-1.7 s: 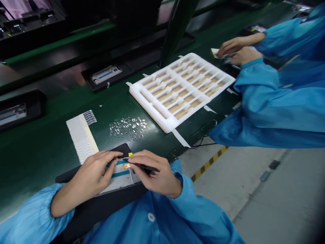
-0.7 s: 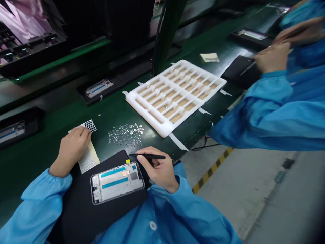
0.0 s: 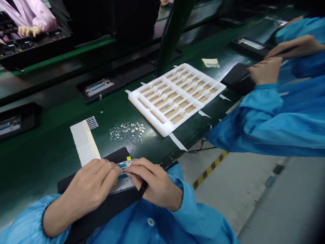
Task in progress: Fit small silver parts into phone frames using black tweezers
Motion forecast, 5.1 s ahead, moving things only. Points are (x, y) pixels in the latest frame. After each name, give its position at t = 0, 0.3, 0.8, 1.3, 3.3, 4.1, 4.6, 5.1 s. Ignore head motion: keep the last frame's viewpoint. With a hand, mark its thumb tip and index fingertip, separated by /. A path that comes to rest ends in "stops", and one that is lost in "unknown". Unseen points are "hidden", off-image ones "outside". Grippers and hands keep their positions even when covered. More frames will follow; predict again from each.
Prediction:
black tweezers: (143, 188) (142, 174) (140, 169) (132, 177) (165, 153) (166, 151) (171, 152) (137, 178)
phone frame with blue strips: (121, 179) (121, 178) (120, 178) (120, 178) hidden (114, 80) stops
phone frame with blue strips: hidden hidden hidden hidden (199, 102) (178, 105) (121, 173) (116, 180)
left hand: (116, 174)/(118, 172) (113, 173)/(113, 165) (110, 175)/(115, 169) (113, 175)/(122, 166) (160, 69)/(157, 64) (169, 100)/(175, 95) (117, 167)/(125, 162) (118, 169)/(126, 166)
right hand: (132, 174)/(124, 170) (137, 165)/(129, 165) (136, 162)/(128, 163) (134, 167)/(127, 162) (167, 147)/(155, 153) (176, 144)/(157, 148) (158, 148)/(154, 146) (132, 168)/(125, 166)

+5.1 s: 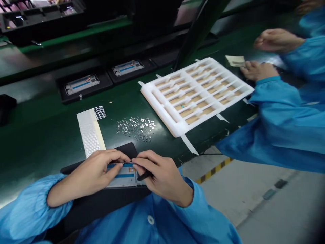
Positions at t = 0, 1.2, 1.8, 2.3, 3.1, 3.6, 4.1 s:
black tweezers: (144, 176) (154, 208) (151, 210) (165, 171) (159, 169) (171, 211) (154, 202)
phone frame with blue strips: (121, 175) (126, 172) (126, 176) (126, 180) stops
left hand: (124, 164)/(132, 161) (128, 169)/(127, 166) (125, 173)/(124, 173) (122, 175)/(122, 175) (122, 177)/(124, 176) (123, 177)/(124, 176) (123, 179)/(125, 177)
right hand: (138, 165)/(131, 162) (150, 182)/(138, 170) (146, 195)/(136, 182) (150, 162)/(146, 161) (142, 165)/(139, 167) (143, 185)/(136, 187) (137, 183)/(130, 189)

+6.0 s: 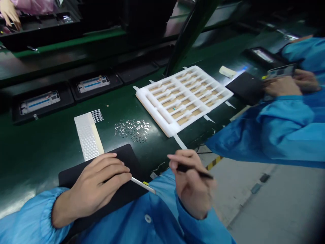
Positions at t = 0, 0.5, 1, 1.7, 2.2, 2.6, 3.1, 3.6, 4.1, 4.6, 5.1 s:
black tweezers: hidden (172, 141) (162, 145) (164, 157) (143, 159) (144, 160) (145, 163) (145, 170) (151, 158) (153, 154) (160, 163)
phone frame with blue strips: (130, 179) (130, 177) (123, 171) (118, 176) stops
left hand: (122, 179)/(132, 176) (119, 181)/(134, 177) (113, 173)/(125, 162) (119, 162)/(126, 161) (119, 163)/(125, 161) (121, 163)/(125, 162) (120, 163)/(123, 163) (120, 162)/(124, 159) (99, 127)/(98, 126) (97, 120)/(94, 122) (116, 141)/(113, 144)

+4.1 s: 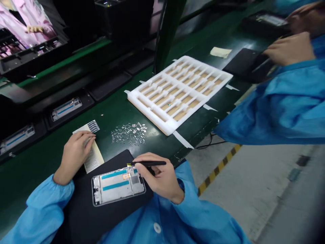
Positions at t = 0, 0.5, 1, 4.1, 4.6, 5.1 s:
black tweezers: (148, 163) (151, 158) (154, 169) (165, 156) (181, 145) (165, 137)
phone frame with blue strips: hidden hidden (185, 106) (185, 106) (181, 93) (143, 142)
left hand: (95, 139)/(96, 138) (93, 132)/(92, 134) (109, 152)/(108, 154) (180, 93)/(175, 87) (182, 85)/(188, 80) unknown
right hand: (137, 165)/(133, 164) (139, 158)/(136, 158) (145, 166)/(136, 167) (167, 151)/(153, 153) (179, 140)/(166, 139) (155, 136)/(154, 134)

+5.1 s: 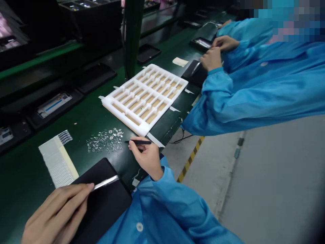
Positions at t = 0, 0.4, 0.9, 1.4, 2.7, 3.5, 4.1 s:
black tweezers: (139, 142) (137, 142) (142, 156) (121, 183) (115, 184) (114, 190) (132, 164)
phone frame with blue strips: (117, 152) (95, 187) (92, 190) (93, 208) (97, 204) (92, 208) (92, 206)
right hand: (130, 141)/(130, 139) (127, 141)/(128, 140) (129, 155)/(128, 154) (108, 190)/(102, 193) (105, 187)/(100, 188) (107, 189)/(99, 190) (122, 165)/(119, 166)

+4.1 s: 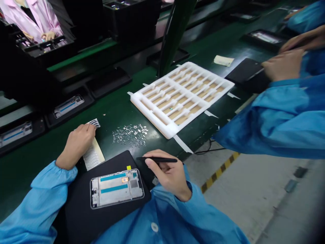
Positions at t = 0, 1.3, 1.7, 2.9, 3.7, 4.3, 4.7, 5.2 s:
black tweezers: (158, 159) (135, 186) (134, 195) (166, 163) (177, 158) (178, 154) (166, 144) (161, 141)
phone frame with blue strips: (117, 188) (118, 188) (118, 188) hidden (103, 86) stops
phone frame with blue strips: hidden hidden hidden hidden (195, 106) (204, 91) (133, 167) (124, 172)
left hand: (96, 129)/(96, 134) (111, 186)/(119, 177) (111, 186)/(120, 176) unknown
right hand: (148, 158)/(144, 158) (135, 173)/(129, 172) (139, 181)/(129, 171) (173, 158)/(155, 158) (173, 149)/(157, 152) (174, 147)/(162, 148) (158, 142)/(156, 140) (153, 139)/(152, 140)

